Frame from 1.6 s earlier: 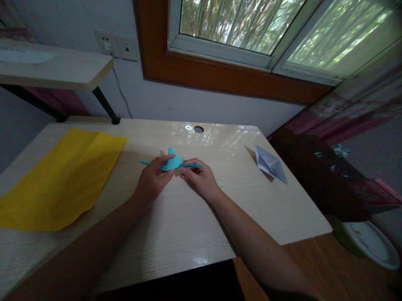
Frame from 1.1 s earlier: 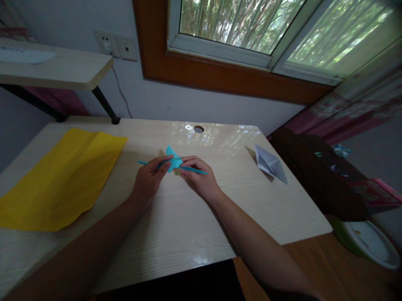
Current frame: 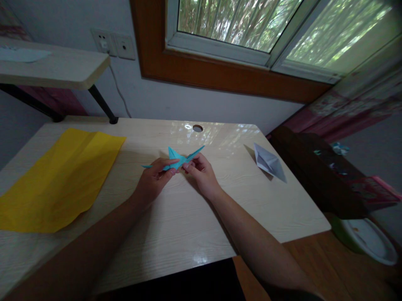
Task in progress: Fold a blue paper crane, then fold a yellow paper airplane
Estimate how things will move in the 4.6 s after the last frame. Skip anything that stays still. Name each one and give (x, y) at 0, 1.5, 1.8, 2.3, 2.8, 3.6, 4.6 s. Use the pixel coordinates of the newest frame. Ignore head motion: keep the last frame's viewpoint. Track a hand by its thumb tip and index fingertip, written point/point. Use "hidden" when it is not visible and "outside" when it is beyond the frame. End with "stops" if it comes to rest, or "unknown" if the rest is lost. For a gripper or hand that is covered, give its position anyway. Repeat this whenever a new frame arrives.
left hand: (175, 171)/(177, 162) (174, 170)/(177, 161) (173, 170)/(179, 165) (172, 169)/(163, 160) (175, 168)/(170, 163) (175, 172)/(168, 177) (172, 168)/(169, 171)

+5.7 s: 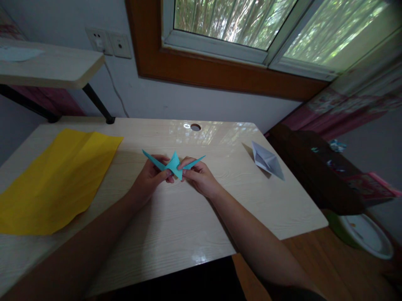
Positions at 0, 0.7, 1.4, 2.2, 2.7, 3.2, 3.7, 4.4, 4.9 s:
blue paper crane: (175, 166) (174, 161) (176, 162) (177, 161) (168, 156) (167, 157) (174, 160) (176, 166) (175, 167)
left hand: (171, 171)/(167, 161) (171, 169)/(169, 172) (168, 164)/(170, 163) (173, 168)/(167, 161) (164, 162)/(154, 152) (163, 161)/(139, 140) (170, 165)/(167, 158) (170, 168)/(173, 166) (173, 168)/(171, 164)
right hand: (182, 173)/(180, 169) (182, 170)/(181, 159) (184, 162)/(186, 158) (184, 161)/(189, 152) (184, 162)/(198, 146) (176, 170)/(174, 160) (177, 169)/(179, 156) (182, 168)/(180, 166) (181, 169)/(176, 168)

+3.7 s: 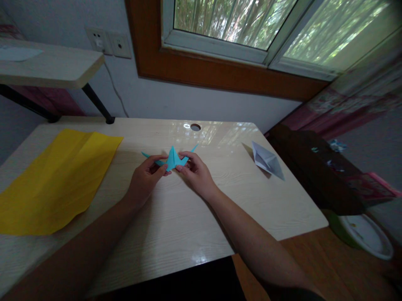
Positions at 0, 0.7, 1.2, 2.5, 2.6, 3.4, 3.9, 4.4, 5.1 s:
left hand: (169, 165)/(167, 158) (170, 169)/(173, 166) (172, 168)/(170, 164) (171, 171)/(167, 152) (170, 171)/(166, 152) (173, 169)/(170, 167) (166, 164)/(164, 163) (169, 168)/(169, 164) (170, 170)/(170, 166)
right hand: (177, 169)/(179, 156) (182, 168)/(180, 166) (180, 170)/(176, 168) (181, 166)/(194, 146) (182, 165)/(204, 139) (179, 168)/(182, 165) (185, 166)/(186, 152) (179, 168)/(177, 163) (178, 170)/(175, 168)

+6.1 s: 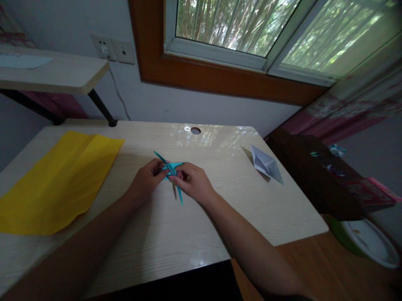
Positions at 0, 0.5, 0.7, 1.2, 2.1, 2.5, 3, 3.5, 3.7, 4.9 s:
blue paper crane: (171, 170) (169, 172) (170, 172) (170, 172) (173, 178) (174, 174) (168, 167) (167, 167) (167, 167) (166, 164)
left hand: (170, 171)/(169, 164) (170, 169)/(168, 160) (170, 169)/(167, 160) (168, 172)/(168, 166) (168, 176)/(173, 175) (170, 177)/(172, 169) (165, 166)/(161, 162) (165, 166)/(163, 163) (166, 166)/(163, 164) (163, 164)/(161, 159)
right hand: (171, 178)/(175, 177) (176, 172)/(173, 177) (176, 173)/(173, 175) (175, 176)/(173, 178) (175, 180)/(175, 172) (177, 172)/(177, 169) (190, 160)/(195, 150) (192, 159)/(195, 154) (192, 159)/(195, 154) (189, 163)/(190, 158)

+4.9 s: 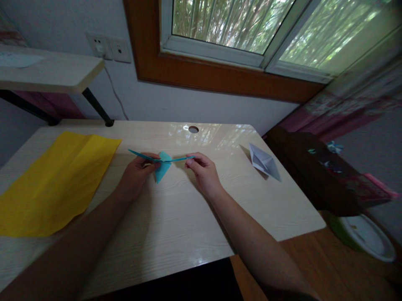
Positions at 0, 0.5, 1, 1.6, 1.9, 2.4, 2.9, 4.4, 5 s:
blue paper crane: (163, 163) (160, 156) (160, 157) (163, 165) (162, 166) (159, 162) (162, 166) (173, 166) (173, 164)
left hand: (161, 163)/(159, 158) (155, 163)/(153, 161) (156, 163)/(154, 161) (160, 164)/(158, 161) (160, 164)/(157, 162) (157, 161)/(152, 155) (159, 161)/(157, 158) (148, 153)/(144, 150) (169, 172)/(174, 168)
right hand: (187, 162)/(187, 157) (189, 166)/(189, 160) (189, 166)/(189, 161) (192, 160)/(188, 163) (192, 159)/(188, 164) (194, 155)/(194, 161) (184, 162)/(182, 156) (180, 165)/(185, 167) (173, 173)/(175, 169)

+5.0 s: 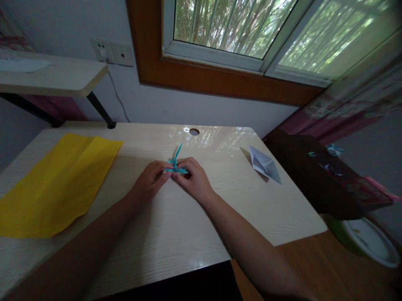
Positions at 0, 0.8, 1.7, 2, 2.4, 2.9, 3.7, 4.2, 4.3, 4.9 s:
blue paper crane: (174, 166) (166, 169) (175, 174) (175, 175) (176, 175) (177, 175) (175, 178) (173, 177) (173, 177) (175, 175)
left hand: (170, 174)/(175, 170) (164, 167)/(159, 159) (160, 161)/(159, 162) (157, 161)/(155, 159) (155, 162)/(155, 157) (154, 158)/(155, 160) (156, 162)/(152, 156) (154, 160)/(146, 151) (153, 160)/(144, 151) (158, 162)/(152, 153)
right hand: (174, 175)/(175, 171) (187, 167)/(185, 162) (177, 172)/(180, 175) (177, 173)/(180, 176) (177, 173)/(180, 176) (180, 172)/(182, 175) (177, 175)/(181, 180) (177, 174)/(178, 175) stops

